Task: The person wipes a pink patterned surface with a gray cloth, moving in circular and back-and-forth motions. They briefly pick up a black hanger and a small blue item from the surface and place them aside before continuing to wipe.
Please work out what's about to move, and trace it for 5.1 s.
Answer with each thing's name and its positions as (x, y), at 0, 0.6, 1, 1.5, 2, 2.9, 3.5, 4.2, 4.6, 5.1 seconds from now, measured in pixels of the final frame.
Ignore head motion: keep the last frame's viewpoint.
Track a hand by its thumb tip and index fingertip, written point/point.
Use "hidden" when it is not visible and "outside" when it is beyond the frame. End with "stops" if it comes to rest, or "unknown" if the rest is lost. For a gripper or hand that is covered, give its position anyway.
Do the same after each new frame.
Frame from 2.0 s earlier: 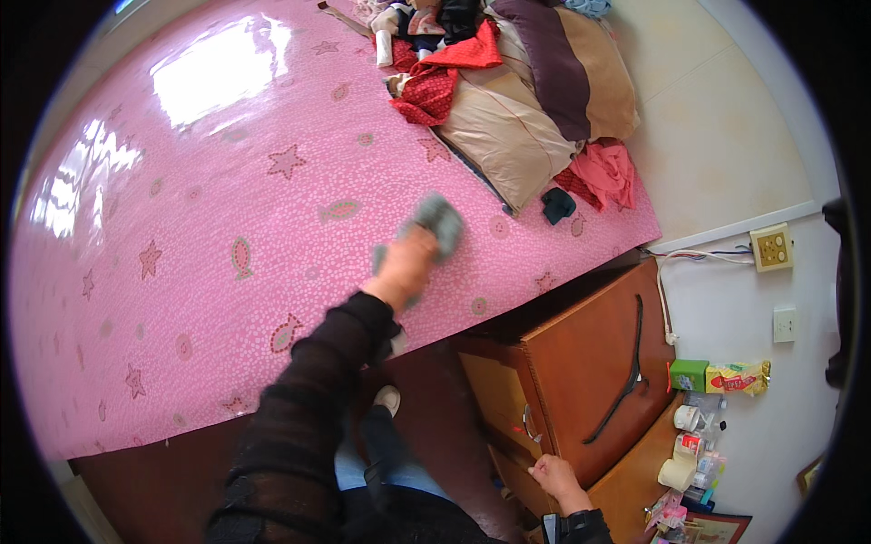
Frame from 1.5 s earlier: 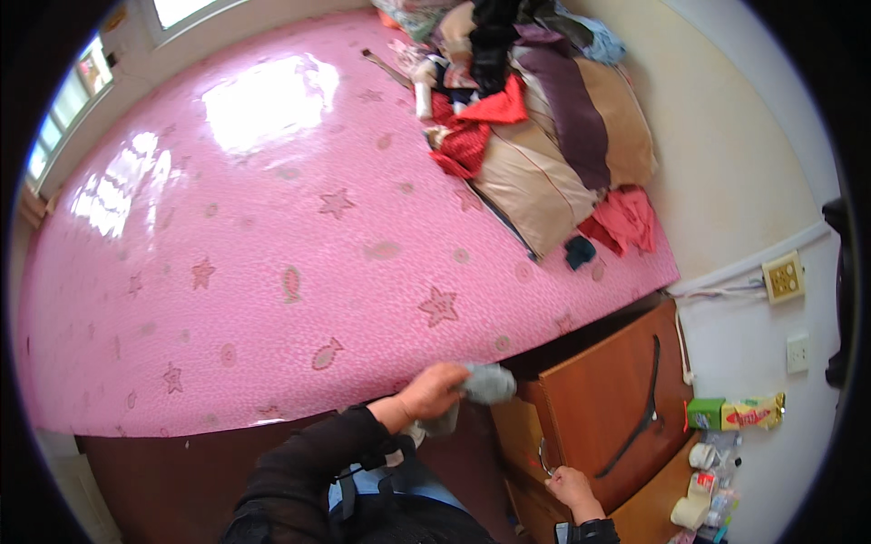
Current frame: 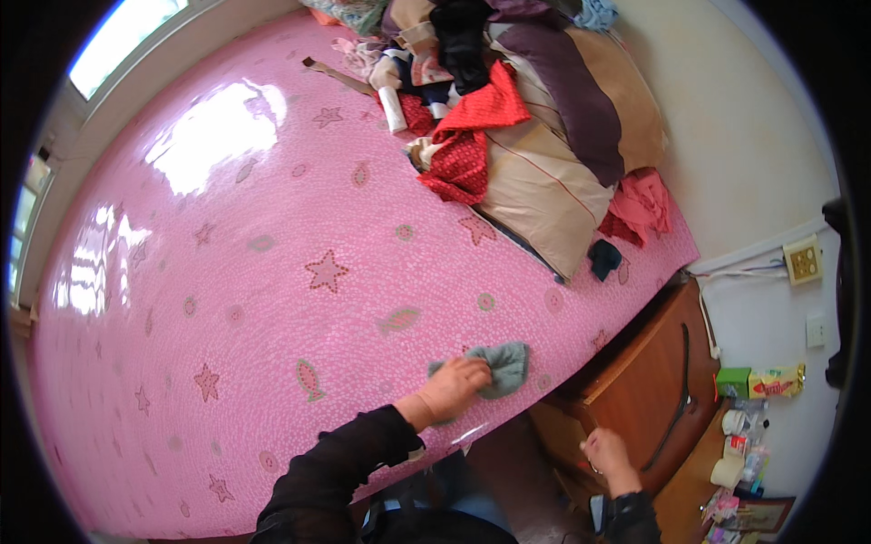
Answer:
gray cloth: (493, 370) (356, 246) (534, 285) (574, 366) (578, 344) (230, 427) (194, 367) (194, 264) (306, 218) (239, 314)
left hand: (471, 387)/(487, 377) (362, 264)/(350, 235) (530, 315)/(540, 289) (565, 379)/(580, 370) (569, 365)/(579, 358) (237, 428)/(218, 425) (213, 377)/(191, 367) (204, 269)/(192, 256) (309, 249)/(316, 221) (241, 339)/(226, 314)
right hand: (582, 447)/(590, 448) (609, 416)/(630, 398) (606, 416)/(626, 399) (602, 415)/(621, 399) (601, 413)/(621, 395) (593, 391)/(608, 373) (467, 305)/(477, 265) (471, 318)/(479, 280) (471, 315)/(476, 278) (468, 306)/(471, 278)

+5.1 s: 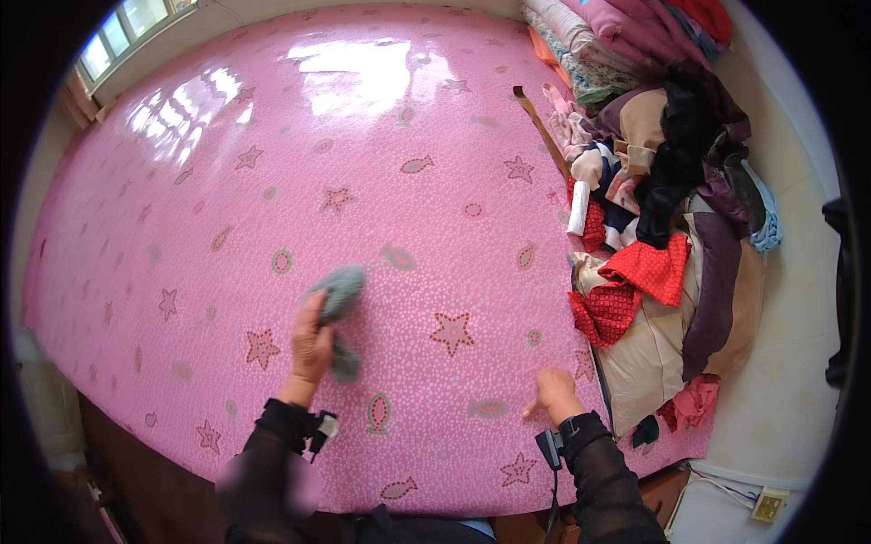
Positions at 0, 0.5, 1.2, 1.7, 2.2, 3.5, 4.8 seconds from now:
gray cloth: (338, 306) (288, 325) stops
left hand: (324, 330)/(324, 299) (298, 358)/(282, 331) (303, 356)/(285, 330) (304, 356)/(288, 331) (303, 357)/(287, 331) (304, 358)/(288, 332) (296, 362)/(280, 334)
right hand: (530, 410)/(546, 389) (534, 413)/(554, 377) (537, 410)/(557, 373) (538, 407)/(561, 373) (536, 409)/(560, 375) (536, 408)/(557, 377) (529, 416)/(548, 390)

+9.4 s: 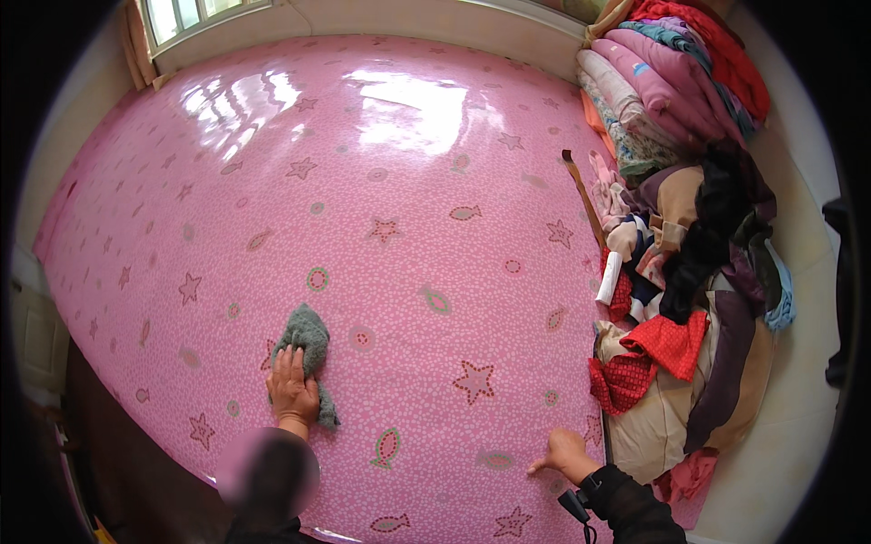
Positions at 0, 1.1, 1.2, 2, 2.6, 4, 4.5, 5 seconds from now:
gray cloth: (305, 341) (307, 341) (306, 340) outside (308, 381) (350, 173) (481, 173) (496, 210)
left hand: (308, 379)/(298, 349) (309, 380)/(300, 351) (311, 375)/(302, 347) outside (296, 387)/(289, 368) (357, 170)/(345, 154) (478, 174)/(488, 164) (480, 198)/(495, 188)
right hand: (529, 474)/(557, 449) (533, 471)/(559, 444) (533, 471)/(560, 443) (542, 461)/(560, 445) (536, 452)/(551, 434) (566, 422)/(579, 389) (565, 422)/(578, 395) (563, 416)/(574, 386)

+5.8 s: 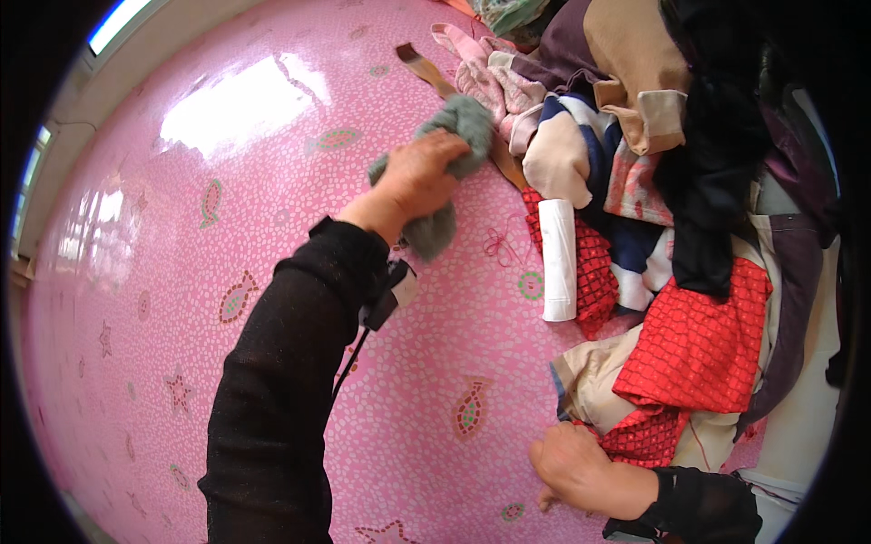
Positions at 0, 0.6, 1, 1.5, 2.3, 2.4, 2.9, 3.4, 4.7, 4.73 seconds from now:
gray cloth: (446, 156) (375, 216) (290, 199) (457, 219) (313, 339) (200, 291) (329, 223) (494, 466) (560, 473) (559, 483)
white roll: (558, 260) (558, 260) (558, 260) (612, 242) (612, 238) (613, 237) (611, 236) (605, 233) (594, 264) (594, 264)
red patterned garment: (680, 367) (680, 367) (680, 367) (693, 347) (689, 349) (688, 345) (681, 356) (684, 348) (689, 367) (689, 367)
left hand: (442, 178)/(465, 149) (350, 217)/(376, 155) (281, 225)/(282, 182) (441, 244)/(467, 208) (270, 381)/(281, 324) (186, 327)/(184, 273) (314, 241)/(325, 198) (460, 472)/(498, 455) (548, 497)/(571, 478) (547, 507)/(571, 489)
right hand: (542, 496)/(549, 461) (544, 486)/(545, 453) (518, 455)/(530, 420) (586, 303)/(575, 251) (589, 295)/(571, 244) (591, 296)/(573, 245) (590, 297)/(572, 244) (574, 305)/(553, 262) (616, 390)/(606, 376) (615, 389)/(605, 375)

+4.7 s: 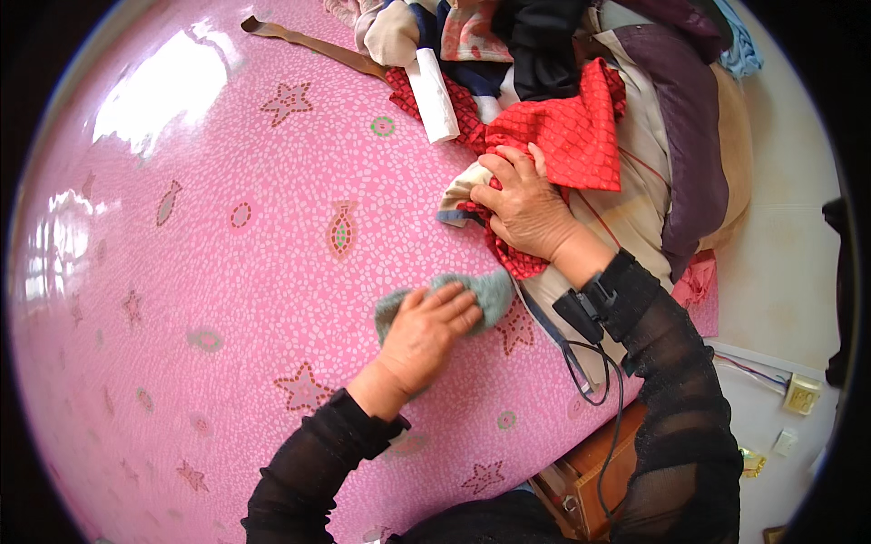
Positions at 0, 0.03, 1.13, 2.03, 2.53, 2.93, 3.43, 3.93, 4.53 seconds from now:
gray cloth: (460, 303) (463, 315) (298, 245) (503, 457) (541, 502) (392, 344) (516, 370) (568, 465) (608, 387)
red patterned garment: (551, 163) (550, 163) (533, 191) stops
left hand: (454, 331)/(475, 309) (457, 342)/(478, 322) (286, 275)/(290, 231) (483, 479)/(504, 466) (516, 504)/(543, 497) (386, 354)/(387, 312) (503, 385)/(528, 360) (553, 470)/(579, 463) (600, 396)/(623, 380)
right hand: (494, 210)/(475, 194) (493, 209)/(474, 193) (568, 329)/(564, 312) (592, 453)/(601, 442) (592, 450)/(596, 445) (591, 453)/(595, 449) (591, 453)/(593, 449) stops

